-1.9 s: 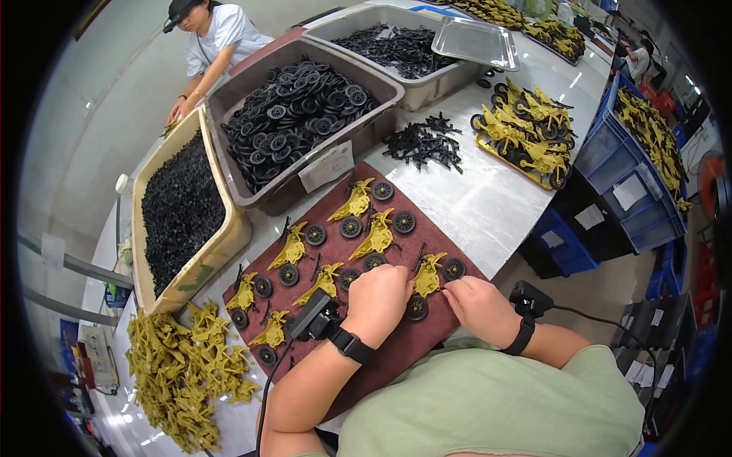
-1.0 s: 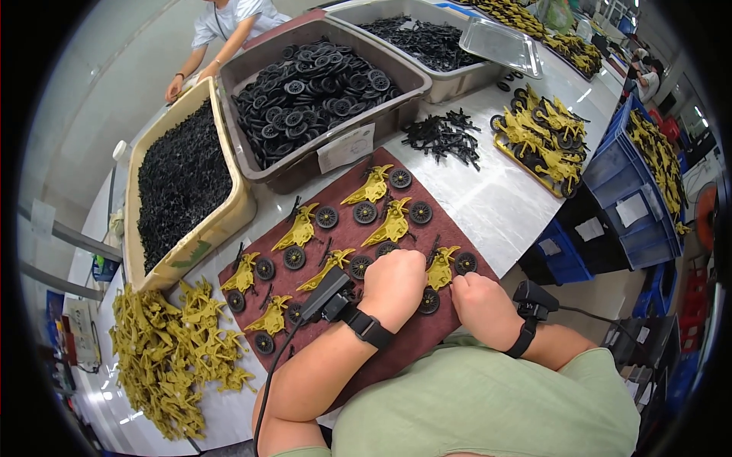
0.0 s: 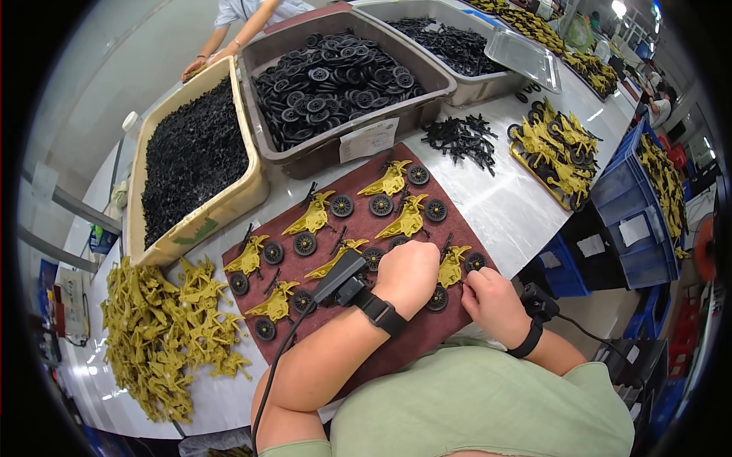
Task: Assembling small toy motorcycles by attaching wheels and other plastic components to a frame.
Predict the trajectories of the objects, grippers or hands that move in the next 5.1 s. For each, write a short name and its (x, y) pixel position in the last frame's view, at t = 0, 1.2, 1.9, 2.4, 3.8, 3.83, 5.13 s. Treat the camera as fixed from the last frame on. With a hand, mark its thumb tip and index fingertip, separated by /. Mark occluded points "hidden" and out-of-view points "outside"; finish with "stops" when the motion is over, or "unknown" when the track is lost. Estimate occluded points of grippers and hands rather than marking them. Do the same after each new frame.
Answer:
left hand: (431, 271)/(423, 269) (368, 192)/(349, 205) (189, 236)/(189, 223) (201, 299)/(199, 282) (255, 270)/(249, 250) stops
right hand: (466, 290)/(472, 289) (467, 288)/(474, 278) (428, 296)/(429, 290) (329, 303)/(333, 294) (265, 247)/(271, 235) stops

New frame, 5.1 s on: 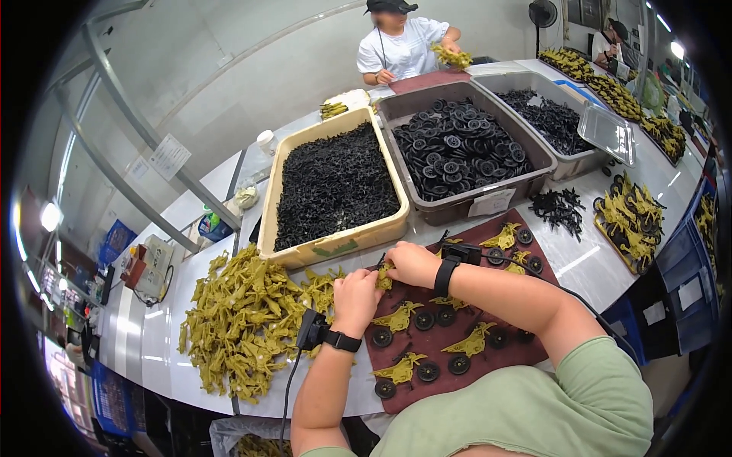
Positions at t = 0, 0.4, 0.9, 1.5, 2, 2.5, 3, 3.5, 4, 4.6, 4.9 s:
yellow toy motorcycle: (383, 278) (382, 277) (384, 276) (386, 281) (398, 304) (396, 302) (382, 302) (380, 267) (375, 281) stops
left hand: (381, 293)/(377, 275) (378, 291)/(374, 274) (381, 293)/(377, 276) (375, 299)/(377, 281) (403, 315)/(392, 303) (400, 342)/(365, 276) (362, 313)/(359, 297) (326, 304)/(312, 284) (328, 353)/(313, 327) (315, 346)/(305, 326) (307, 337)/(297, 322)
right hand: (391, 272)/(393, 265) (388, 272)/(389, 260) (388, 275)/(390, 261) (397, 298)/(381, 271) (408, 318)/(397, 295) (419, 299)/(405, 297) (416, 298)/(398, 260) (382, 258)/(393, 253) (378, 268)/(383, 247) (387, 282)/(386, 276) (395, 275)/(392, 269)

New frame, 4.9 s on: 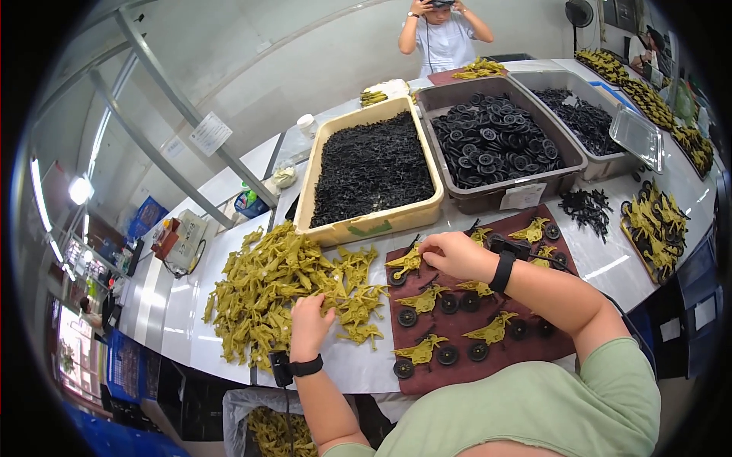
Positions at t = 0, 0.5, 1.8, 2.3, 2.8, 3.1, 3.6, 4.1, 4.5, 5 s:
yellow toy motorcycle: (478, 235) hidden (475, 240) (478, 233) (485, 239) (471, 229) (468, 232) (468, 236) (466, 247) (467, 244)
yellow plastic motorcycle body half: (323, 299) (445, 238) (473, 241) hidden hidden hidden hidden hidden hidden hidden
left hand: (334, 313)/(326, 297) (445, 257)/(440, 234) (471, 261)/(467, 249) (465, 250)/(463, 243) (477, 258)/(472, 247) (458, 253)/(467, 229) (462, 242)/(458, 227) (422, 249)/(416, 226) (366, 326)/(342, 299) (412, 283)/(396, 249)
right hand: (426, 257)/(423, 252) (450, 244)/(450, 235) (475, 246)/(483, 230) (486, 251)/(481, 227) (488, 251)/(484, 236) (486, 219)/(476, 217) (482, 232)/(469, 216) (478, 233)/(474, 220) (472, 235)/(479, 221) (475, 225)/(475, 227)

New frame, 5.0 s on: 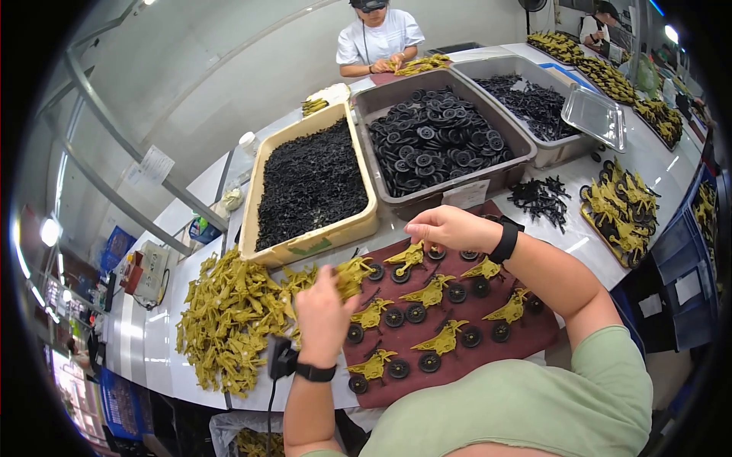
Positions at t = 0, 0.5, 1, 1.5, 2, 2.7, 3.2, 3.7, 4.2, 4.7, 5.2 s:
yellow plastic motorcycle body half: (345, 278) (475, 221) (474, 225) (485, 226) (483, 226) (480, 234) (479, 232) hidden hidden hidden hidden
left hand: (355, 298)/(333, 267) (469, 242)/(465, 212) (468, 242)/(461, 216) (477, 246)/(475, 222) (478, 245)/(476, 231) (479, 248)/(478, 232) (476, 249)/(476, 233) (469, 237)/(468, 221) (474, 250)/(473, 229) (467, 249)/(468, 228) (460, 251)/(467, 213)
right hand: (412, 234)/(415, 234) (488, 218)/(487, 216) (492, 260)/(499, 253) (502, 254)/(506, 249) (498, 233)/(503, 231) (481, 224)/(490, 225) (476, 230)/(486, 223) (485, 226)/(477, 209) (485, 239)/(476, 215) (485, 228)/(476, 213) (482, 223)/(468, 205)

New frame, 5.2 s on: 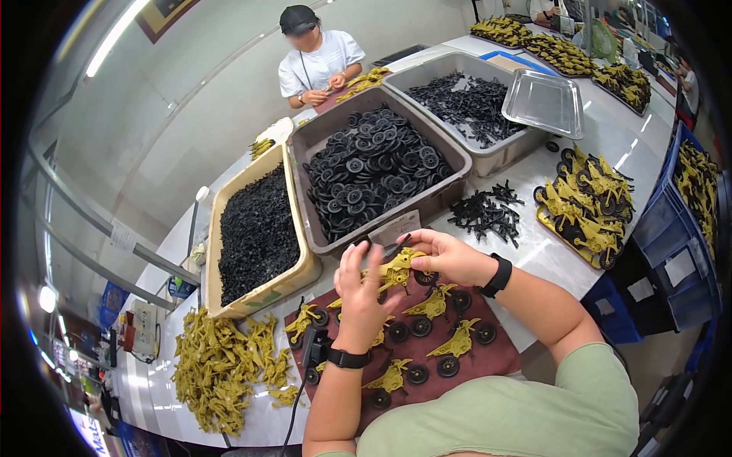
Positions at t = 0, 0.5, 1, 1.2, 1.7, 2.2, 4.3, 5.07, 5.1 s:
yellow toy motorcycle: (395, 270) (392, 275) (427, 254) (420, 258) (410, 264) stops
yellow toy motorcycle: (318, 359) (318, 359) (318, 359) (318, 359) (318, 359) (318, 359) (318, 349) (315, 342) (313, 343)
yellow plastic motorcycle body half: hidden hidden hidden hidden (296, 393) (328, 351) (324, 346) hidden hidden
left hand: (394, 290)/(388, 256) (380, 288)/(377, 272) (350, 322)/(344, 306) (291, 372)/(290, 361) (293, 407)/(288, 391) (329, 368)/(320, 351) (326, 356)/(318, 345) (321, 350)/(313, 339) (320, 351)/(311, 340)
right hand: (411, 260)/(398, 240) (412, 273)/(394, 257) (432, 242)/(434, 230) (426, 248)/(429, 237) (377, 278)/(371, 269) (337, 349)/(332, 335) (335, 346)/(324, 339) (327, 345)/(319, 332) (325, 346)/(316, 332)

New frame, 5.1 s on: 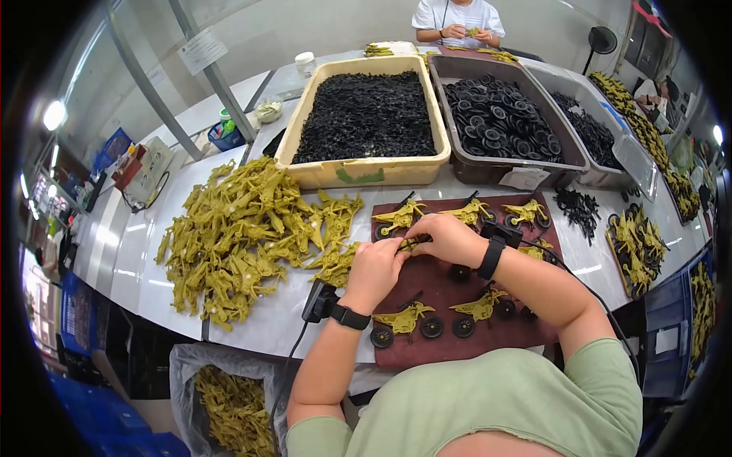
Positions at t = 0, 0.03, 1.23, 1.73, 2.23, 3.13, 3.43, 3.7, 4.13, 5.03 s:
yellow toy motorcycle: (409, 243) (409, 244) (405, 257) (402, 261) (402, 249) (407, 266) stops
yellow plastic motorcycle body half: hidden hidden hidden hidden hidden hidden (310, 247) (385, 231) (479, 253) (476, 253)
left hand: (406, 257)/(401, 241) (405, 256)/(400, 241) (387, 278)/(397, 261) (391, 277)/(371, 245) (349, 268)/(338, 252) (316, 272)/(306, 247) (305, 257)/(304, 247) (366, 248)/(369, 236) (471, 269)/(474, 247) (465, 273)/(465, 251)
right hand: (414, 253)/(409, 237) (414, 253)/(408, 235) (437, 244)/(423, 226) (424, 260)/(410, 239) (417, 248)/(420, 237) (452, 238)/(450, 223) (480, 219)/(475, 210) (473, 232)/(463, 233) (488, 252)/(484, 248) (491, 259)/(490, 256)

